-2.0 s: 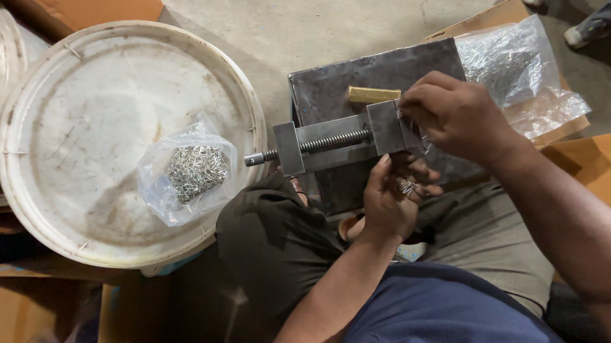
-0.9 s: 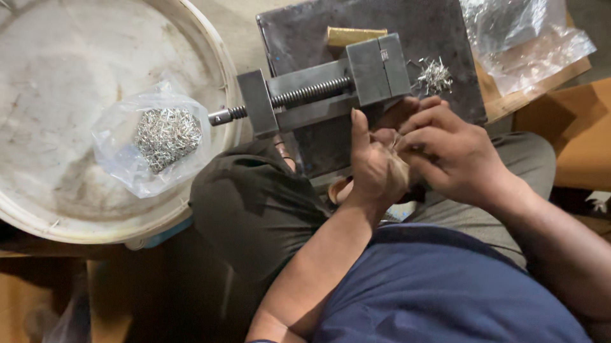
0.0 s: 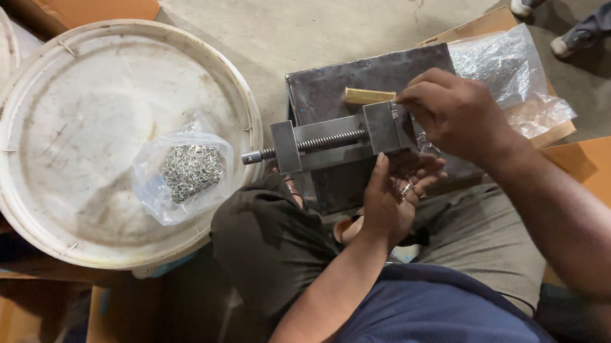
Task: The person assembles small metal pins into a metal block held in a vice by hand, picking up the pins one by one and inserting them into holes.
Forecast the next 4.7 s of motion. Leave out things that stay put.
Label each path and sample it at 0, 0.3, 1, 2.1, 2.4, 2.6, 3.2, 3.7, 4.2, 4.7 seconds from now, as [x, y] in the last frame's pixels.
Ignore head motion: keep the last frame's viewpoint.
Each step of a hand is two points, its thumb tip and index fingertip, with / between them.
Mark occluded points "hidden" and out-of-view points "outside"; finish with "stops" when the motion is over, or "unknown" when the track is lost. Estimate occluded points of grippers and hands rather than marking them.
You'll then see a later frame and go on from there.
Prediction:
small metal pin: hidden hidden hidden hidden [419, 176] [421, 169] [395, 104] hidden hidden hidden
small metal pin: hidden hidden hidden hidden hidden hidden hidden [418, 165] [428, 172] [427, 176]
left hand: [380, 154]/[419, 153] [379, 154]/[416, 153] [366, 158]/[413, 153] [405, 169]/[416, 176] [409, 175]/[416, 182] [407, 168]/[412, 179] [404, 163]/[408, 170] [408, 164]/[416, 170] [420, 171]/[427, 175] [421, 170]/[428, 175]
right hand: [405, 104]/[404, 97] [402, 105]/[398, 93] [421, 188]/[421, 173] [418, 174]/[417, 169] [430, 184]/[430, 177] [437, 164]/[438, 157] [405, 110]/[402, 103] [429, 161]/[426, 149] [435, 177]/[435, 171] [435, 179]/[431, 167]

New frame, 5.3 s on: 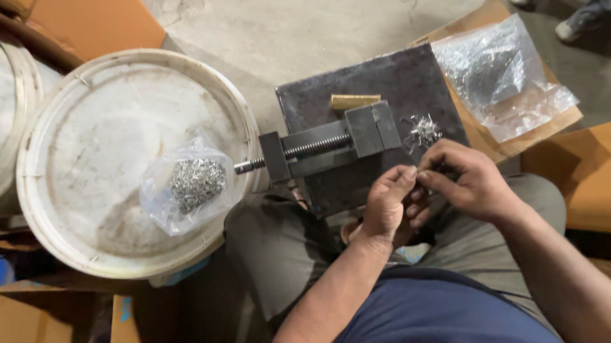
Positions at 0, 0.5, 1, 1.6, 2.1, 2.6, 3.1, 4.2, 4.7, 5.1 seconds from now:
handful of small metal pins: hidden hidden hidden hidden [379, 183] [381, 180] [378, 190] [340, 213] hidden hidden
small metal pin: [417, 174] [409, 168] [409, 160] [399, 159] [369, 103] hidden hidden hidden hidden hidden
small metal pin: hidden hidden hidden hidden hidden hidden hidden hidden [361, 190] [396, 160]
left hand: [409, 174]/[412, 183] [401, 164]/[410, 175] [399, 160]/[412, 172] [385, 157]/[395, 174] [369, 157]/[385, 161] [365, 155]/[390, 156] [354, 167]/[380, 176] [317, 190]/[351, 194] [329, 168]/[358, 164] [358, 164]/[375, 169]
right hand: [423, 179]/[427, 172] [418, 175]/[421, 170] [416, 168]/[421, 162] [407, 156]/[410, 150] [379, 103]/[378, 95] [391, 108]/[390, 102] unknown

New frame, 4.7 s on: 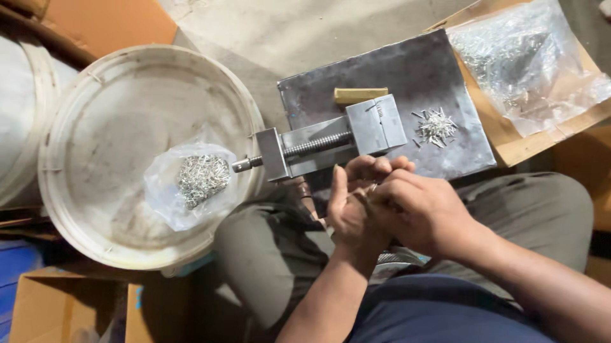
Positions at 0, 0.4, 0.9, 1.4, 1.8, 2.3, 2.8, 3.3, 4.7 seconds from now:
small metal pin: [370, 192] [412, 158] [390, 168] [369, 97] [364, 98] hidden hidden hidden hidden
small metal pin: hidden hidden hidden hidden [380, 160] [377, 160] [369, 110] [368, 107] hidden
left hand: [335, 167]/[368, 163] [368, 162]/[388, 168] [379, 163]/[385, 175] [372, 161]/[371, 175] [372, 159]/[372, 175] [367, 161]/[373, 174] [350, 155]/[373, 163] [349, 155]/[374, 162] [325, 162]/[394, 152]
right hand: [374, 211]/[380, 201] [431, 162]/[427, 166] [401, 172]/[401, 164] [380, 102]/[381, 90] [372, 95]/[372, 88] [386, 166]/[385, 157] [378, 117]/[379, 107] [375, 114]/[375, 104] [392, 196]/[383, 179]

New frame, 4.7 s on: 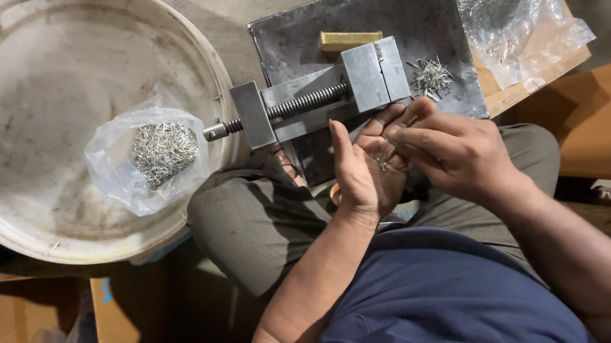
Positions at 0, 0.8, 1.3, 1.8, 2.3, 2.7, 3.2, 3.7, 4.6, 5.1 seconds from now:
small metal pin: hidden hidden [391, 145] [411, 117] [409, 122] [403, 66] [380, 53] hidden hidden hidden
small metal pin: hidden hidden hidden hidden hidden hidden hidden [396, 112] [387, 56] [381, 58]
left hand: [327, 121]/[404, 105] [329, 119]/[403, 103] [351, 115]/[399, 110] [403, 125]/[411, 127] [398, 123]/[404, 132] [384, 118]/[389, 127] [384, 118]/[389, 126] [386, 117]/[389, 131] [366, 116]/[382, 122] [353, 112]/[385, 118]
right hand: [404, 153]/[396, 135] [398, 148]/[404, 129] [403, 138]/[410, 128] [421, 114]/[421, 114] [422, 123]/[416, 113] [409, 77]/[414, 66] [393, 62]/[394, 50] [411, 85]/[409, 76] [401, 59]/[407, 48] [390, 63]/[391, 50]

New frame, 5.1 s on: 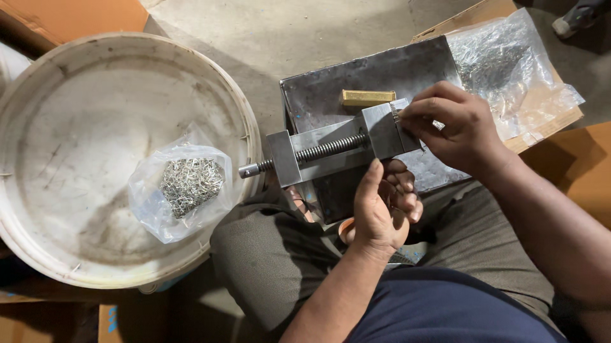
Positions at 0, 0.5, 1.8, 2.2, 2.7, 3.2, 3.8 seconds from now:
handful of small metal pins: hidden [391, 205] hidden hidden hidden hidden [424, 202]
small metal pin: hidden hidden [445, 160] [429, 111] [420, 103] [416, 106] hidden
left hand: [371, 162]/[400, 169] [350, 170]/[408, 168] [429, 154]/[438, 166] [404, 151]/[425, 163] [399, 153]/[419, 164] [382, 151]/[418, 162] [361, 164]/[444, 153]
right hand: [405, 123]/[407, 113] [428, 197]/[429, 184] [458, 164]/[461, 152] [441, 116]/[444, 107] [430, 113]/[431, 104] [424, 111]/[426, 103] [450, 210]/[447, 194]

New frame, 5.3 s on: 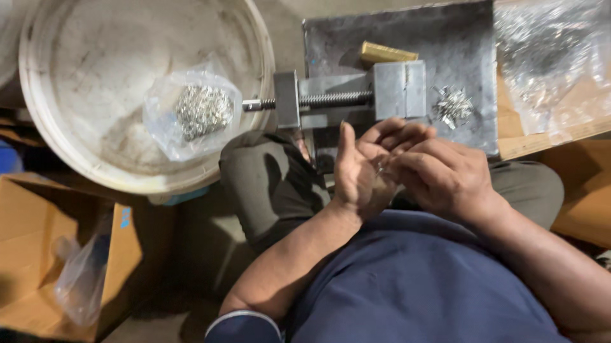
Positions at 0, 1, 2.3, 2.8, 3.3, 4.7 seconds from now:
handful of small metal pins: [382, 167] hidden [375, 169] [374, 172] [373, 176] hidden
left hand: [340, 123]/[399, 126] [370, 128]/[380, 139] [330, 127]/[396, 130] [334, 132]/[398, 134] [348, 134]/[388, 136] [386, 147]/[386, 156]
right hand: [397, 167]/[399, 159] [420, 89]/[426, 84] [393, 179]/[393, 167] [386, 194]/[376, 181] [388, 181]/[389, 172] [399, 149]/[402, 143]

